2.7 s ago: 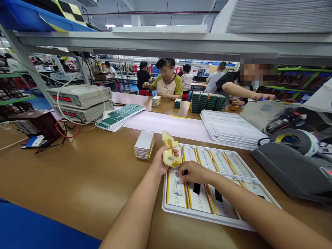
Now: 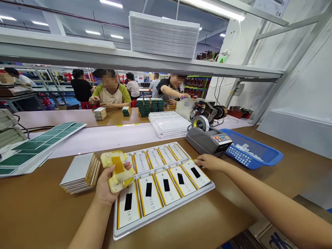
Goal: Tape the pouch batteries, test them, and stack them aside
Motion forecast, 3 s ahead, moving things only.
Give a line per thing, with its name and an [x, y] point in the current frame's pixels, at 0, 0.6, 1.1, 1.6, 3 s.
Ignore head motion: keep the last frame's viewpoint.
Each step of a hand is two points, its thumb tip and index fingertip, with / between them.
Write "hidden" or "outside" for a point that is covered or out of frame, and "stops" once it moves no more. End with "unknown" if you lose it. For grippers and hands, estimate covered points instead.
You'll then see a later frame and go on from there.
yellow plastic battery jig: [118, 171] [121, 187] [113, 189] [108, 189] [121, 190]
thin black pick tool: hidden hidden [176, 155] [168, 159] hidden
pouch battery with black tape: [196, 173] [131, 167] [119, 170] [109, 170] [124, 173]
left hand: [116, 166]/[122, 160] [110, 167]/[124, 160] [98, 168]/[114, 157] [83, 173]/[105, 160] [104, 167]/[125, 164]
right hand: [194, 162]/[198, 168] [126, 161]/[132, 163] [178, 152]/[180, 156] [168, 157]/[171, 161] [175, 149]/[179, 152]

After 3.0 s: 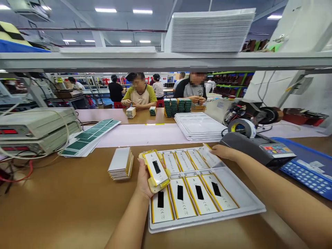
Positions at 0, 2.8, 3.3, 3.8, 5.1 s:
yellow plastic battery jig: [156, 183] [120, 155] [124, 153] [162, 166] [157, 176]
pouch battery with black tape: [218, 192] [226, 170] [224, 171] [205, 167] [155, 163]
silver pouch battery with yellow edges: [210, 156] hidden hidden [119, 157] [119, 157]
left hand: [142, 159]/[159, 159] [131, 155]/[121, 145] [131, 150]/[124, 141] [153, 156]/[167, 156] [144, 155]/[158, 153]
right hand: [208, 151]/[212, 155] [224, 162]/[225, 171] [221, 163]/[227, 172] [198, 158]/[203, 166] [196, 151]/[202, 156]

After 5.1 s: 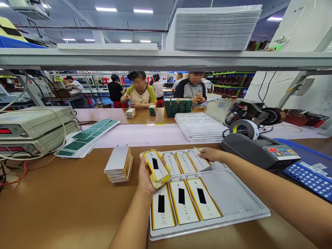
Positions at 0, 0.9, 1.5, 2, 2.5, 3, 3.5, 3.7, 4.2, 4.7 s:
yellow plastic battery jig: [158, 179] [155, 181] [157, 178] [148, 157] [120, 154] [123, 150] [163, 169] [158, 173] [157, 178] [157, 179]
thin black pick tool: hidden hidden hidden hidden hidden hidden hidden hidden [192, 158] [190, 164]
pouch battery with black tape: [202, 199] [202, 199] [203, 196] [211, 179] [212, 176] [211, 179] [198, 170] [169, 162] [157, 165] [155, 165]
silver pouch battery with yellow edges: [199, 159] [157, 165] [160, 165] [153, 151] [138, 153] [126, 155] [116, 157] stops
left hand: [145, 156]/[159, 154] [142, 157]/[159, 152] [157, 162]/[160, 154] [159, 149]/[150, 137] [129, 150]/[122, 141] [131, 147]/[123, 137] [153, 157]/[168, 157] [152, 156]/[166, 153] [142, 156]/[159, 154] [140, 157]/[156, 155]
right hand: [198, 153]/[204, 158] [209, 174]/[212, 178] [199, 186]/[206, 191] [212, 170]/[217, 177] [215, 166]/[215, 174] [212, 171]/[215, 176] [199, 163]/[198, 168] [170, 156]/[168, 159] [193, 154]/[195, 157] [188, 157]/[193, 162]

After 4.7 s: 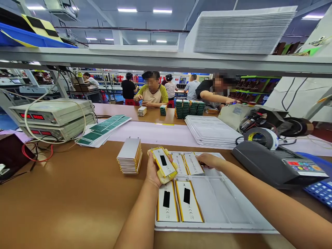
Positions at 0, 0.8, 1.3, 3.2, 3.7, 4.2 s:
yellow plastic battery jig: [164, 174] [163, 176] [160, 172] [135, 143] [153, 139] [170, 171]
thin black pick tool: [198, 165] [192, 176] [200, 195] hidden hidden hidden
pouch battery with black tape: [188, 201] [188, 201] [188, 201] [204, 176] [204, 180] hidden
silver pouch battery with yellow edges: [193, 163] [164, 162] [162, 161] hidden hidden [127, 147]
left hand: [151, 151]/[166, 151] [147, 152]/[167, 150] [160, 158]/[163, 151] [143, 145]/[136, 136] [159, 137]/[149, 126] [161, 156]/[177, 162]
right hand: [196, 157]/[200, 163] [195, 171]/[198, 176] [205, 189]/[205, 194] [208, 173]/[208, 176] [205, 175]/[207, 181] unknown

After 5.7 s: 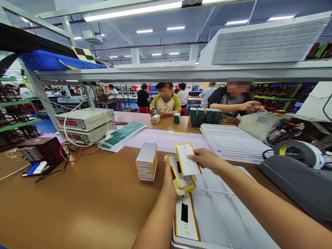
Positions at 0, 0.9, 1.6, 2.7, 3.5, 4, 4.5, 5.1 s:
yellow plastic battery jig: [181, 183] [188, 188] [149, 143] [184, 175] [177, 172] [173, 172] [174, 187] [171, 175]
thin black pick tool: hidden [210, 201] [215, 205] [221, 198] [198, 208] hidden hidden [189, 170]
pouch battery with black tape: [185, 216] [185, 216] [185, 216] [185, 216] [185, 216] [200, 203] [179, 174] [173, 173]
silver pouch battery with yellow edges: [188, 159] [194, 175] hidden [146, 151] stops
left hand: [168, 158]/[184, 159] [193, 175]/[196, 170] [159, 145]/[151, 132] [183, 164]/[185, 167] [172, 165]/[179, 165] [168, 165]/[175, 165] [168, 164]/[180, 162] [175, 163]/[171, 162]
right hand: [187, 157]/[190, 160] [215, 195]/[212, 197] [219, 198]/[214, 199] [218, 201]/[213, 202] [203, 203]/[205, 208] [200, 195]/[203, 201] [180, 170]/[186, 175] [192, 166]/[194, 169]

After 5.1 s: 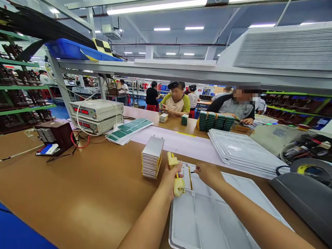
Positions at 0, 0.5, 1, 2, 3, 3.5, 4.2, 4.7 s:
yellow plastic battery jig: [176, 174] [173, 173] [172, 174] [179, 185] [171, 128] [165, 136] [117, 172] [131, 176]
thin black pick tool: [193, 172] [193, 174] [201, 179] [222, 192] [230, 197] [231, 197] [233, 197] [234, 199]
silver pouch battery with yellow edges: [187, 177] [187, 177] [185, 174] [182, 171] [156, 134] [153, 136] [148, 138] [148, 138]
left hand: [182, 162]/[177, 160] [175, 157]/[175, 161] [172, 156]/[177, 164] [169, 158]/[184, 157] [172, 134]/[164, 121] [171, 138]/[161, 132] [124, 164]/[113, 158] [163, 171]/[156, 165]
right hand: [197, 168]/[198, 172] [196, 172]/[197, 175] [187, 169]/[189, 175] [225, 192]/[227, 198] [236, 201]/[228, 194] [237, 200]/[230, 194] [239, 200]/[233, 197] [239, 200]/[232, 197]

